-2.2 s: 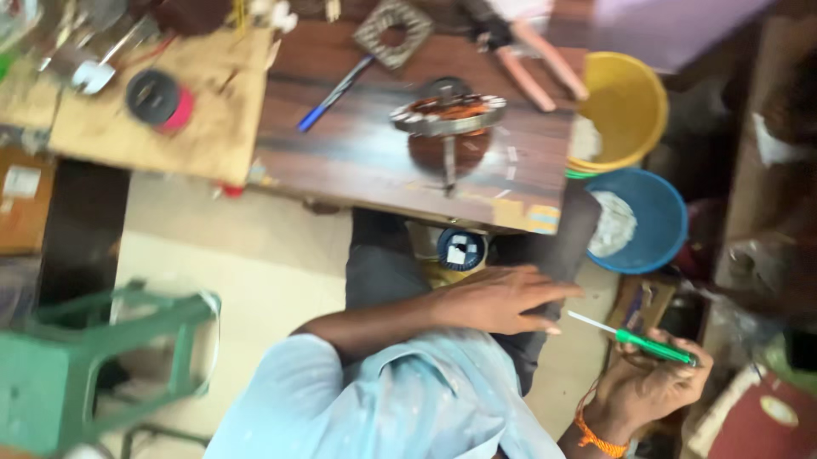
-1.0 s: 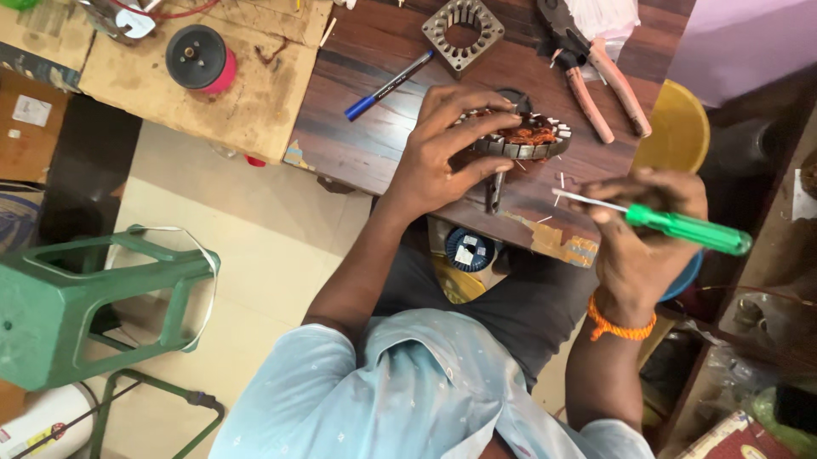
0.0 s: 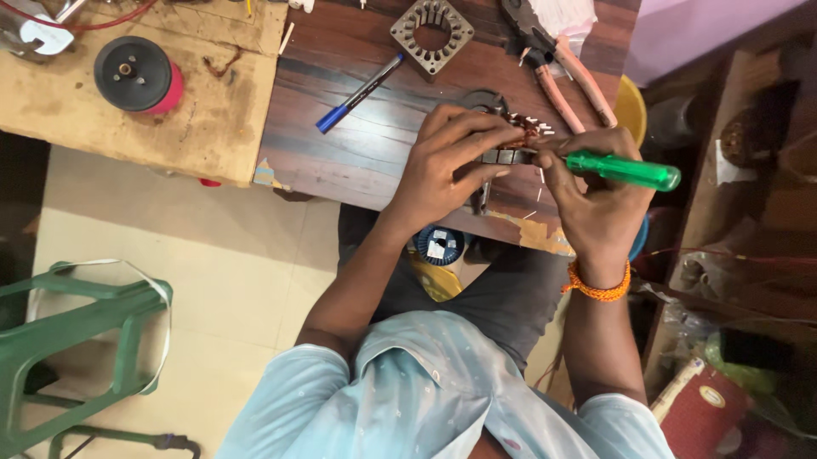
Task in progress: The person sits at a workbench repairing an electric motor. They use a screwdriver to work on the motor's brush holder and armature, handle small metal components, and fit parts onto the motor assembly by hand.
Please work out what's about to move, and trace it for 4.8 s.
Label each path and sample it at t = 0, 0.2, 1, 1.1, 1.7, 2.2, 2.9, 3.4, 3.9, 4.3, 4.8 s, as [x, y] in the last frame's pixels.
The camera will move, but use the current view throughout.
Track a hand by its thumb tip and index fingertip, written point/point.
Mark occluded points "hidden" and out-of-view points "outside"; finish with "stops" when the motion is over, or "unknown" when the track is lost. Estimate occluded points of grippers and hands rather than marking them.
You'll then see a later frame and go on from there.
green-handled screwdriver: [597, 166] [606, 154] [524, 139] [512, 134] [499, 98] [520, 126] [637, 198] [576, 196] [580, 150] [506, 152] [506, 152]
copper-wound armature with shaft: [504, 145] [507, 146] [477, 155] [467, 161] [466, 140] [477, 147] [484, 146] stops
metal clamp fixture on round base: hidden hidden hidden hidden outside outside outside outside outside [599, 454] [564, 417]
left hand: [502, 173]/[515, 133] [508, 170]/[523, 133] [485, 174]/[497, 142] [481, 174]/[492, 142] [476, 155]/[487, 116] [470, 177]/[483, 120] [456, 249]/[459, 220] outside outside/[619, 457] [551, 446]/[586, 426] [521, 405]/[548, 388]
right hand: [542, 151]/[571, 150] [542, 143]/[565, 141] [502, 156]/[520, 140] [498, 154]/[517, 135] [498, 143]/[517, 128] [717, 428]/[652, 364] outside/[643, 392] outside/[624, 405] outside/[589, 422] outside/[584, 429] [601, 439]/[562, 388]

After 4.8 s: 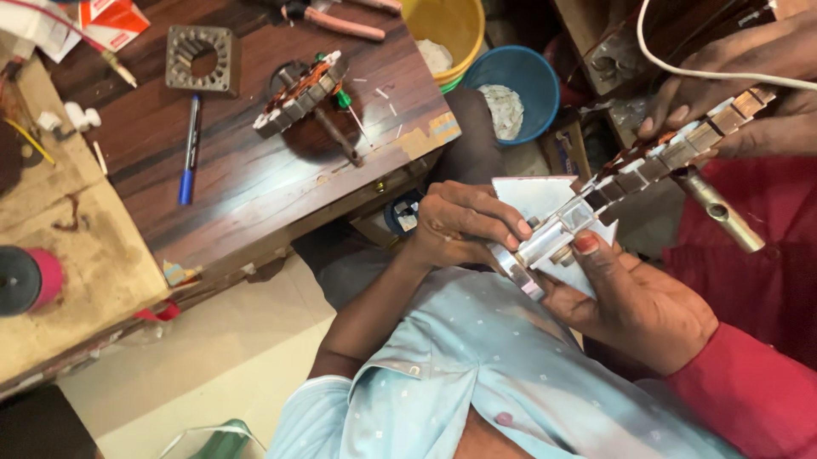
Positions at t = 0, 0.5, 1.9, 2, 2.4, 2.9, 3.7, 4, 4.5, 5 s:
metal clamp fixture on round base: [536, 250] [473, 217] [391, 101] [394, 102] [395, 111] [393, 114] [402, 107] stops
small flat metal blade: hidden [507, 177] [430, 85] stops
left hand: [499, 270]/[508, 239] [454, 247]/[451, 224] [390, 145]/[379, 121] [394, 134]/[372, 90] [402, 124]/[378, 89] [387, 135]/[369, 101] [387, 183]/[386, 174] [402, 234]/[399, 228] [435, 274]/[435, 256] [435, 265]/[420, 253]
right hand: [585, 244]/[527, 231] [574, 223]/[533, 189] unknown

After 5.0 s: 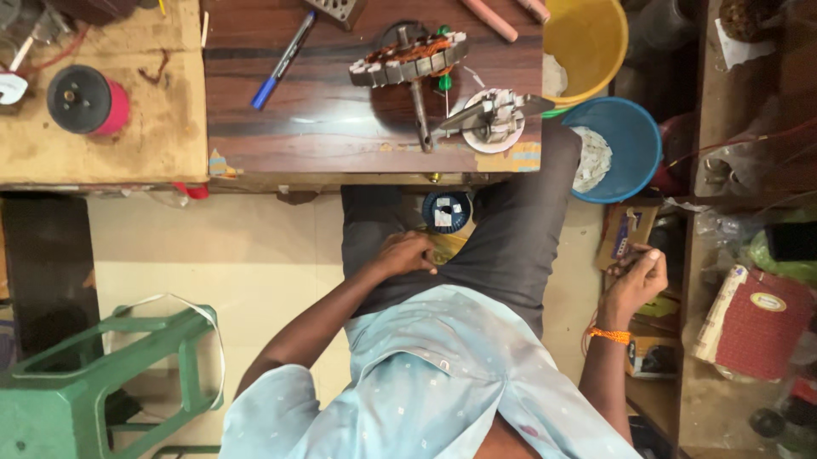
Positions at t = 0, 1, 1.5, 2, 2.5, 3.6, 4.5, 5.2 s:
L-shaped hex key: hidden hidden hidden hidden hidden hidden [544, 254] [507, 225]
left hand: [446, 273]/[438, 255] [408, 188]/[400, 181] [389, 140]/[382, 133] [370, 170]/[365, 161] [323, 138]/[321, 140] [320, 152]/[335, 173] [549, 273]/[560, 247] [533, 192]/[534, 180]
right hand: [665, 240]/[635, 241] [530, 99]/[544, 94] [632, 152]/[619, 158] outside outside outside [593, 212]/[582, 215] [523, 209]/[513, 211]

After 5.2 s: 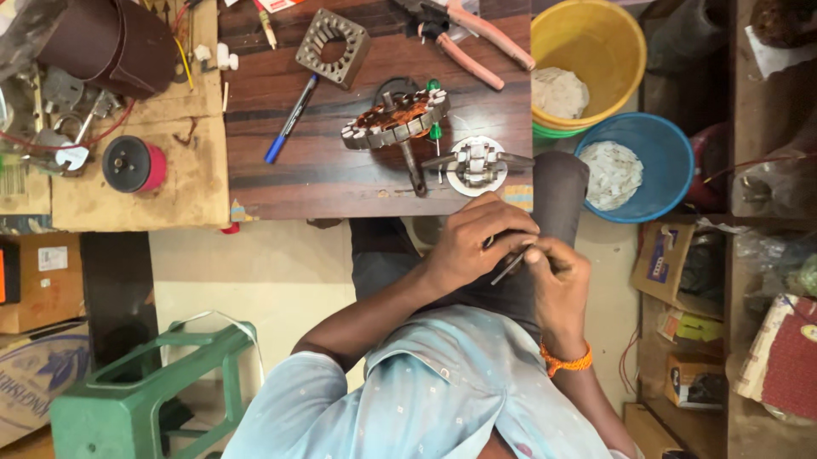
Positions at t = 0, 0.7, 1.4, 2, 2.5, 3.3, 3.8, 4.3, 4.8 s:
metal clamp fixture on round base: [476, 164] [479, 168] [467, 162] [473, 167] [486, 174] [481, 182] [497, 184] [477, 180] [474, 180]
L-shaped hex key: [508, 268] [529, 217] [605, 187] [616, 191] [553, 203] [597, 227] [623, 223] [525, 223] [535, 219]
small flat metal blade: [516, 161] [516, 161] [490, 132] [507, 181] [525, 151] hidden hidden [523, 176] [523, 176]
left hand: [529, 238]/[528, 227] [481, 185]/[476, 140] [480, 193]/[476, 130] [497, 188]/[476, 142] [497, 189]/[481, 149] [468, 183]/[508, 163] [515, 193]/[492, 155] [479, 190]/[475, 150] [479, 191]/[471, 155]
right hand: [527, 249]/[518, 250] [527, 185]/[527, 196] [620, 156]/[609, 165] [625, 191]/[617, 195] [570, 168]/[564, 177] [591, 61]/[578, 71] [652, 189]/[636, 194] [524, 190]/[520, 197] [527, 185]/[522, 201]

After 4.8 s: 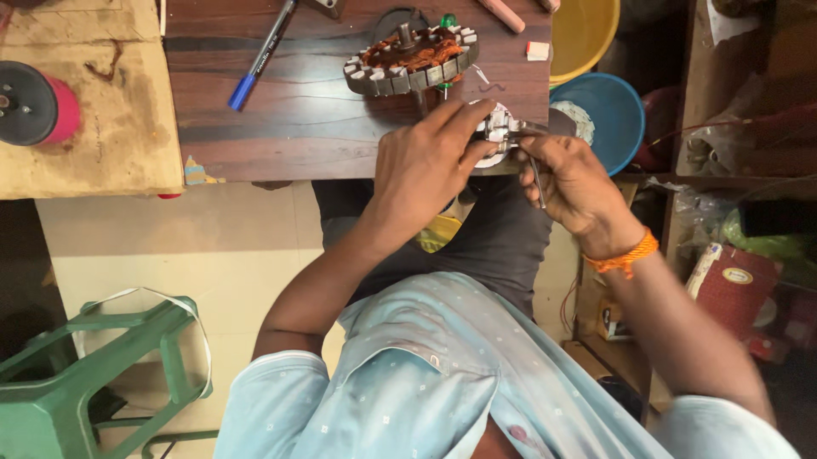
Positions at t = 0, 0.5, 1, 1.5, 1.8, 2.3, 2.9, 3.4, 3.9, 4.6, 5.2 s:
metal clamp fixture on round base: [494, 131] [501, 134] [500, 144] [493, 152] [491, 151] [498, 143] [502, 147] [506, 138] [503, 130] [488, 120] [492, 125]
L-shaped hex key: [536, 176] [520, 155] [563, 149] [533, 153] [531, 153] [546, 142] [540, 140] [554, 132] [569, 67] [477, 3] [477, 3]
small flat metal blade: [532, 129] [530, 145] [529, 160] [522, 169] [520, 169] [525, 166] [530, 163] [532, 153] [535, 142] [516, 113] [527, 125]
left hand: [496, 145]/[489, 103] [502, 155]/[501, 111] [499, 173]/[509, 121] [502, 192]/[528, 136] [500, 190]/[538, 120] [504, 185]/[554, 104] [498, 188]/[533, 139] [515, 176]/[562, 95] [513, 169]/[544, 69] [504, 136]/[491, 88] [496, 140]/[498, 90]
right hand: [530, 140]/[524, 156] [516, 155]/[508, 157] [590, 151]/[587, 153] [547, 158]/[549, 165] [542, 163]/[539, 162] [543, 155]/[553, 152] [554, 153]/[541, 158] [568, 148]/[543, 134] [573, 87]/[569, 67] [508, 128]/[504, 136] [544, 125]/[539, 127]

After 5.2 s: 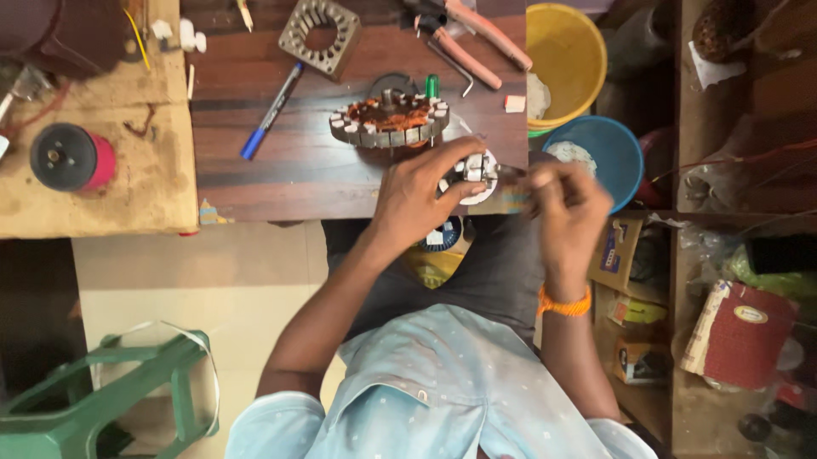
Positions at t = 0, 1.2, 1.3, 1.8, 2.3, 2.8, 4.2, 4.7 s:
small flat metal blade: [513, 171] [492, 144] [495, 148] [510, 169] [506, 170] [505, 170] hidden hidden
right hand: [525, 172]/[521, 174] [510, 147]/[505, 129] [544, 134]/[543, 133] [495, 182]/[493, 193] [493, 183]/[491, 192] [493, 188]/[487, 188] [489, 170]/[486, 162] [501, 142]/[509, 127]

